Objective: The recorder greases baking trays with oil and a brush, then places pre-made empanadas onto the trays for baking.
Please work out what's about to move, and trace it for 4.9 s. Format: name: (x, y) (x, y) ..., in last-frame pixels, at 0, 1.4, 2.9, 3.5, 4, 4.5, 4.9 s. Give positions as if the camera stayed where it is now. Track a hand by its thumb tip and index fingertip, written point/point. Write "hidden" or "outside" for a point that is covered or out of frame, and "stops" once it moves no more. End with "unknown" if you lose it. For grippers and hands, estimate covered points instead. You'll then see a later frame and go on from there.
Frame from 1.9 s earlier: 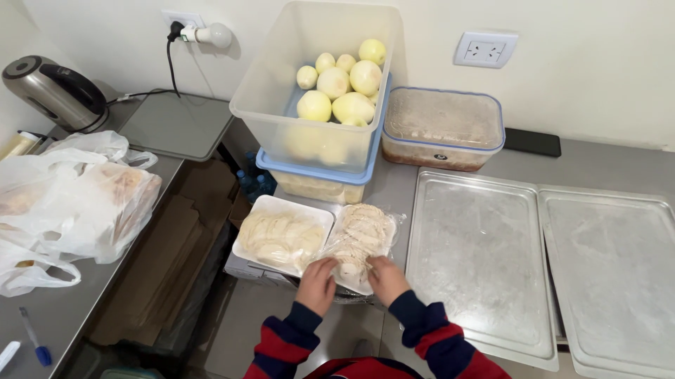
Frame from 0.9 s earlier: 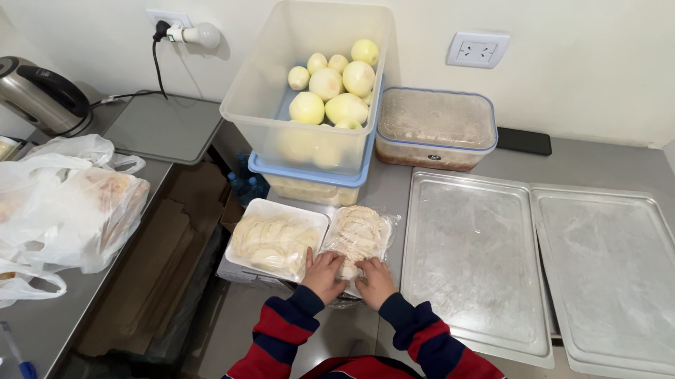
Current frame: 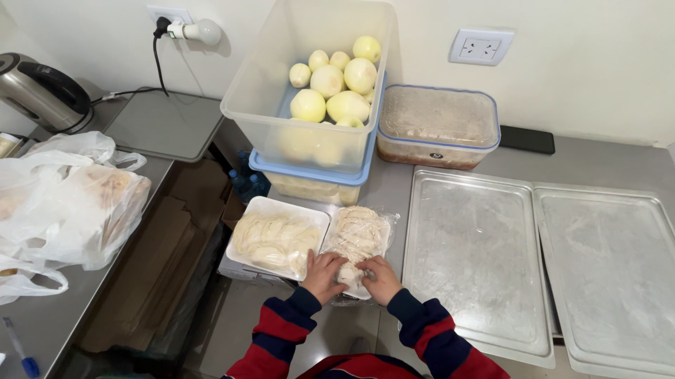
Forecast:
left hand: (346, 289)/(346, 260) (356, 273)/(337, 245) (349, 274)/(339, 251) (344, 246)/(342, 240) (348, 276)/(354, 269) (333, 329)/(340, 322) (317, 297)/(319, 290)
right hand: (363, 280)/(358, 267) (368, 275)/(364, 255) (375, 262)/(376, 244) (381, 264)/(378, 244) (382, 261)/(393, 222) (393, 322)/(384, 316) (373, 320)/(377, 316)

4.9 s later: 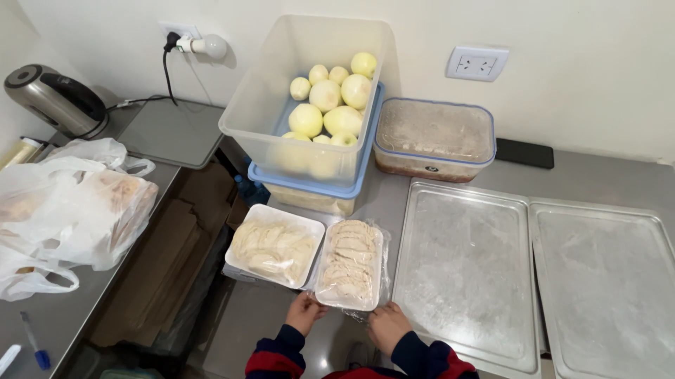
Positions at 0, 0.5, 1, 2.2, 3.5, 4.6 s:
plastic-wrapped white tray of speckled empanadas: (350, 263) (351, 263) (361, 259) (451, 121) (469, 127) (469, 127)
plastic-wrapped white tray of pale empanadas: (274, 246) (274, 246) (274, 246) (274, 246) (281, 245) (342, 256)
left hand: (318, 303)/(320, 297) (319, 287)/(325, 286) (332, 288)/(333, 272) (423, 142)/(425, 130) (230, 233)/(223, 232) (302, 250)/(318, 250)
right hand: (371, 329)/(375, 325) (381, 283)/(386, 276) (390, 279)/(387, 266) (481, 146)/(470, 137) (323, 253)/(320, 245) (390, 262)/(384, 253)

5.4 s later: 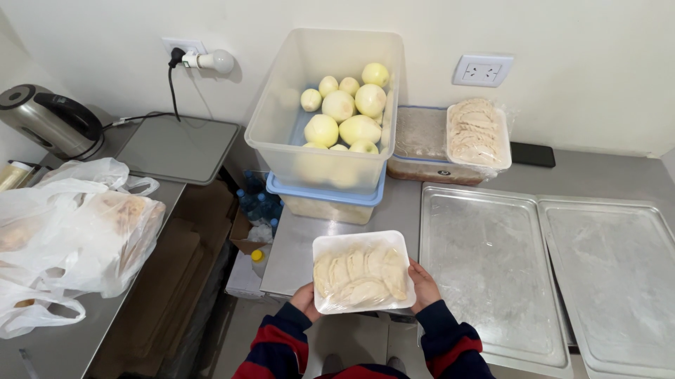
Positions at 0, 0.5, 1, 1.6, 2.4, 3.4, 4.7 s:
left hand: (322, 277)/(338, 274) (323, 282)/(338, 284) (333, 305)/(338, 306) (326, 313)/(327, 314) (337, 313)/(343, 307) (338, 308)/(342, 303) (380, 319)/(381, 315)
right hand: (410, 267)/(401, 257) (406, 259)/(397, 251) (402, 256)/(394, 249) (401, 253)/(393, 248) (397, 251)/(389, 246) (381, 298)/(376, 319) (386, 319)/(381, 293)

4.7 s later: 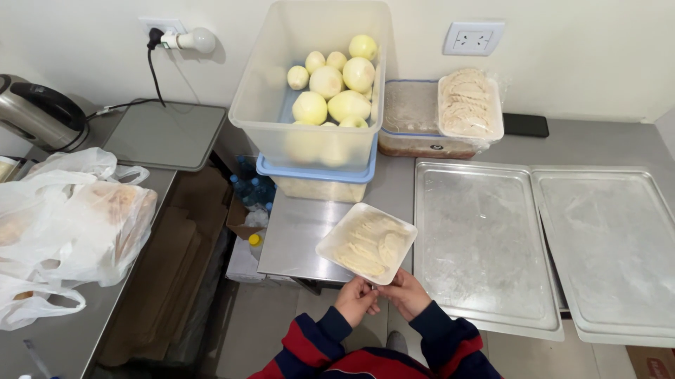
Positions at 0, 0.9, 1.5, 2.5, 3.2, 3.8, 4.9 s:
left hand: (376, 292)/(377, 288) (353, 262)/(353, 259) (348, 269)/(347, 266) (372, 291)/(372, 270) (361, 298)/(362, 280) (365, 297)/(363, 298) (357, 290)/(363, 291)
right hand: (381, 291)/(376, 266) (390, 276)/(387, 268) (392, 270)/(389, 263) (388, 270)/(401, 242) (386, 283)/(390, 278) (383, 297)/(382, 283) (371, 292)/(376, 282)

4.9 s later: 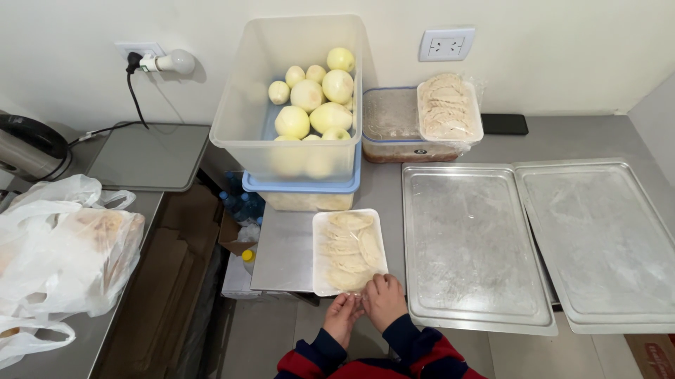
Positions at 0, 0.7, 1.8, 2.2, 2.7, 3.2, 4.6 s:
left hand: (351, 296)/(357, 297) (357, 290)/(368, 282) (350, 289)/(356, 289) (369, 302)/(369, 282) (381, 287)/(386, 274) (375, 291)/(381, 281) (339, 299)/(340, 285)
right hand: (364, 298)/(368, 287) (381, 284)/(383, 267) (388, 288)/(378, 270) (392, 275)/(399, 264) (396, 274)/(399, 268) (402, 274)/(393, 253) (388, 274)/(389, 266)

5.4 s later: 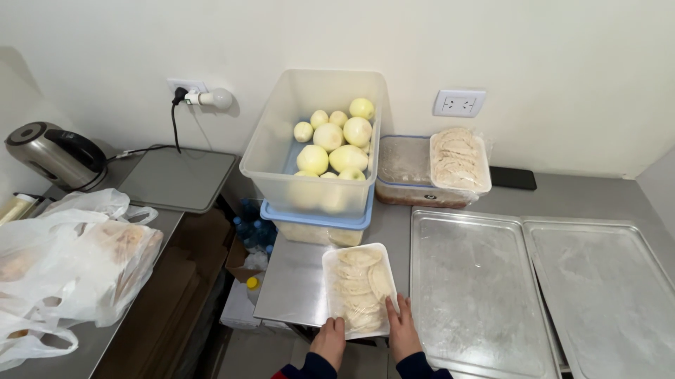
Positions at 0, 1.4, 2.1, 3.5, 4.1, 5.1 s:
single pale raw empanada: (365, 321) (365, 321) (365, 321) (357, 327) (364, 329) (429, 298)
left hand: (336, 340)/(339, 328) (332, 330)/(330, 330) (328, 311)/(323, 310) (350, 343)/(346, 321) (350, 339)/(353, 325) (418, 308)/(422, 300)
right hand: (398, 326)/(387, 298) (346, 345)/(341, 331) (348, 349)/(345, 337) (375, 325)/(378, 314) (383, 329)/(379, 326) (440, 299)/(425, 291)

